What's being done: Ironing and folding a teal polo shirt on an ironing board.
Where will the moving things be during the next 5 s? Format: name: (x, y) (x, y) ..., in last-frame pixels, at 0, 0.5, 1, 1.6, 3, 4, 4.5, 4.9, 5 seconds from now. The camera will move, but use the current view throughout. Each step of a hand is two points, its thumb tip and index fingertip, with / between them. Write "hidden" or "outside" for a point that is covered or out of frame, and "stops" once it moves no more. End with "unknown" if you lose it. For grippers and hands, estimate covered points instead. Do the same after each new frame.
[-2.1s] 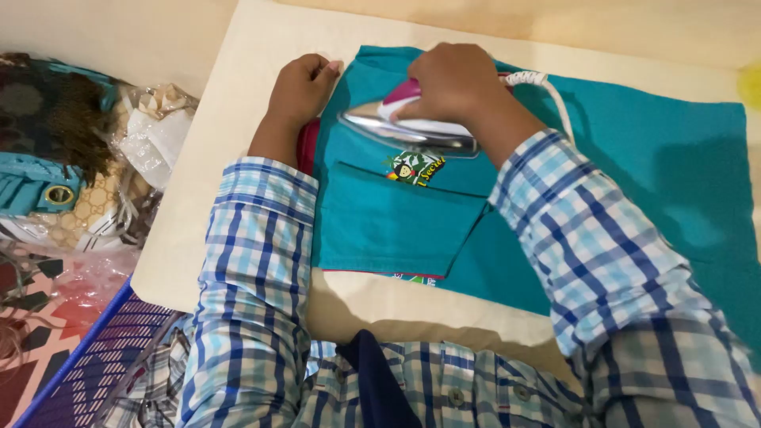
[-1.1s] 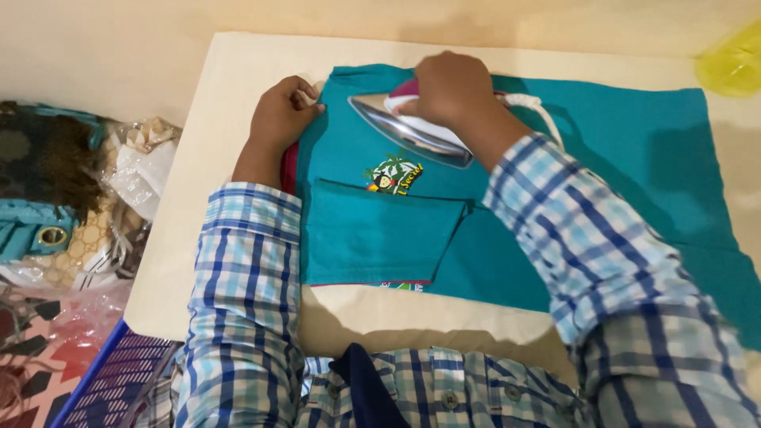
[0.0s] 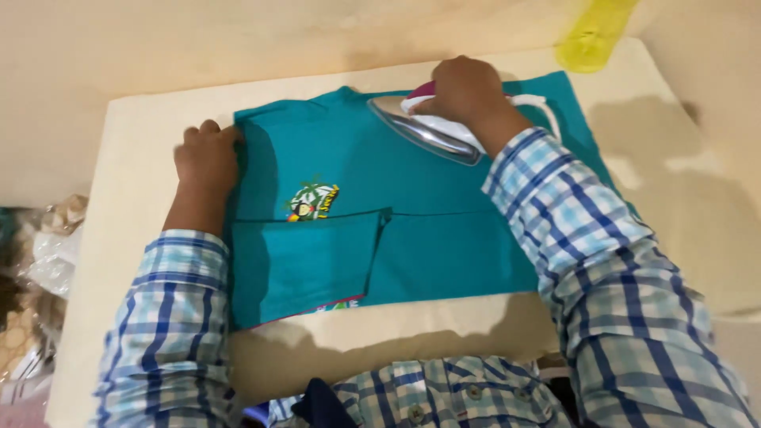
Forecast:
white and magenta iron: (434, 120) (495, 108) (531, 106) (578, 108) (558, 135) (574, 118) (576, 92) (596, 99) (595, 97)
left hand: (225, 148)/(239, 139) (406, 139)/(386, 97) (414, 139)/(392, 97) stops
right hand: (404, 114)/(444, 97) (467, 90)/(511, 75) (505, 86)/(549, 77) (559, 84)/(604, 74) (541, 109)/(577, 108) (557, 105)/(582, 93) (566, 62)/(603, 51) (581, 74)/(631, 61) (581, 73)/(627, 62)

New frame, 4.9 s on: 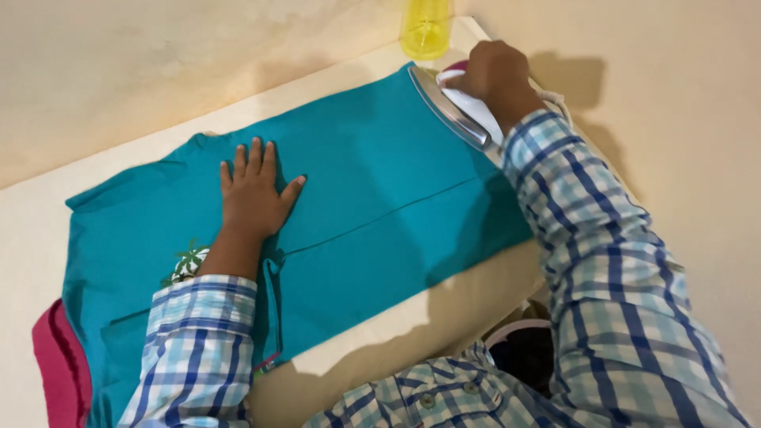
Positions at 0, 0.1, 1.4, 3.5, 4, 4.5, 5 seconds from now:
white and magenta iron: (459, 103) (458, 102) (503, 33) hidden hidden hidden hidden
teal polo shirt: (297, 238) (297, 238) (297, 238) (287, 264) (272, 271) (304, 256) (291, 268)
left hand: (302, 180)/(269, 142) (303, 180)/(270, 142) (302, 179)/(269, 143) (30, 243)/(22, 244) (63, 299)/(67, 290) (46, 264)/(58, 251) (50, 272)/(53, 256)
right hand: (440, 84)/(477, 64) (440, 83)/(475, 66) (529, 8)/(525, 35) unknown

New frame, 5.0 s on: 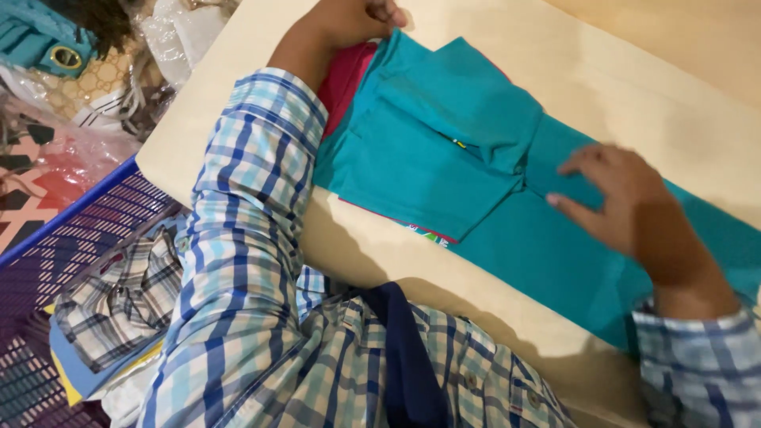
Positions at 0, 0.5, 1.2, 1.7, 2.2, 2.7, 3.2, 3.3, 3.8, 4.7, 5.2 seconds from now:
teal polo shirt: (529, 196) (532, 199) (525, 199) (530, 193) (545, 202) (546, 197) (524, 194) (523, 192) (530, 191) (504, 200) (504, 200)
left hand: (390, 34)/(405, 25) (391, 38)/(407, 25) (398, 37)/(414, 30) (396, 30)/(411, 32) (404, 28)/(419, 22) (489, 152)/(501, 133) (501, 178)/(514, 156) (497, 179)/(512, 156) (497, 153)/(508, 151) (525, 128)/(545, 125) (509, 145)/(535, 133)
right hand: (553, 202)/(562, 172) (520, 150)/(528, 127) (502, 103)/(520, 87) (425, 218)/(421, 217) (571, 218)/(578, 201) (699, 278)/(711, 257) (719, 276)/(716, 258) (725, 273)/(722, 258) outside outside outside

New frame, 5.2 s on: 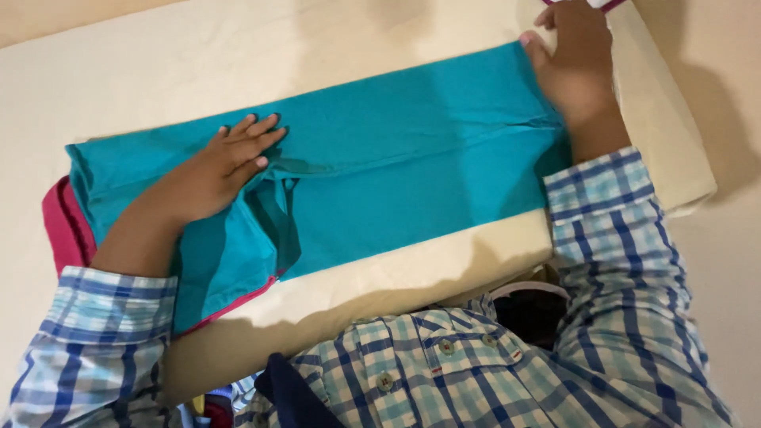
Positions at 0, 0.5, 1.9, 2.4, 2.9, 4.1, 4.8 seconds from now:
white and magenta iron: (604, 4) (604, 4) (460, 69) (348, 142) (247, 155) (130, 176) (259, 165)
left hand: (265, 160)/(285, 128) (252, 176)/(269, 137) (70, 155)/(75, 157) (70, 150)/(76, 150) (64, 152)/(75, 146) (77, 151)/(78, 144) (80, 156)/(80, 148)
right hand: (525, 35)/(539, 28) (470, 106)/(482, 51) (450, 70)/(469, 59) (364, 140)/(367, 92) (259, 143)/(292, 104) (157, 157)/(188, 108) (257, 147)/(302, 108)

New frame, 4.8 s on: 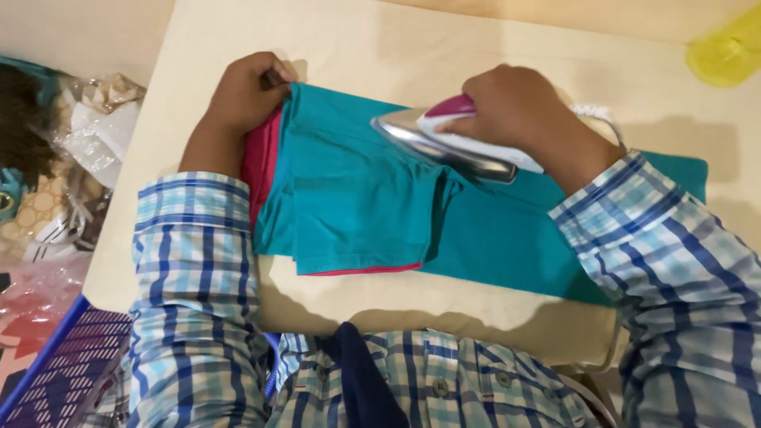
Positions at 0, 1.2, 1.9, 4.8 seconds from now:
white and magenta iron: (454, 139) (594, 158) (655, 159) hidden
left hand: (283, 88)/(288, 81) (412, 157)/(413, 114) (415, 153)/(416, 110) (419, 154)/(420, 107)
right hand: (434, 127)/(481, 109) (582, 132)/(626, 121) (645, 132)/(698, 124) unknown

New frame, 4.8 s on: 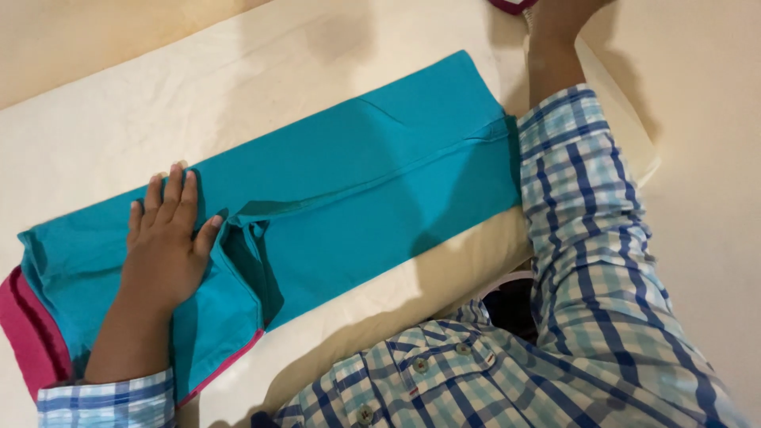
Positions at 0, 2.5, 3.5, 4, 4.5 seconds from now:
white and magenta iron: hidden (402, 94) (471, 91) (476, 95) (446, 112)

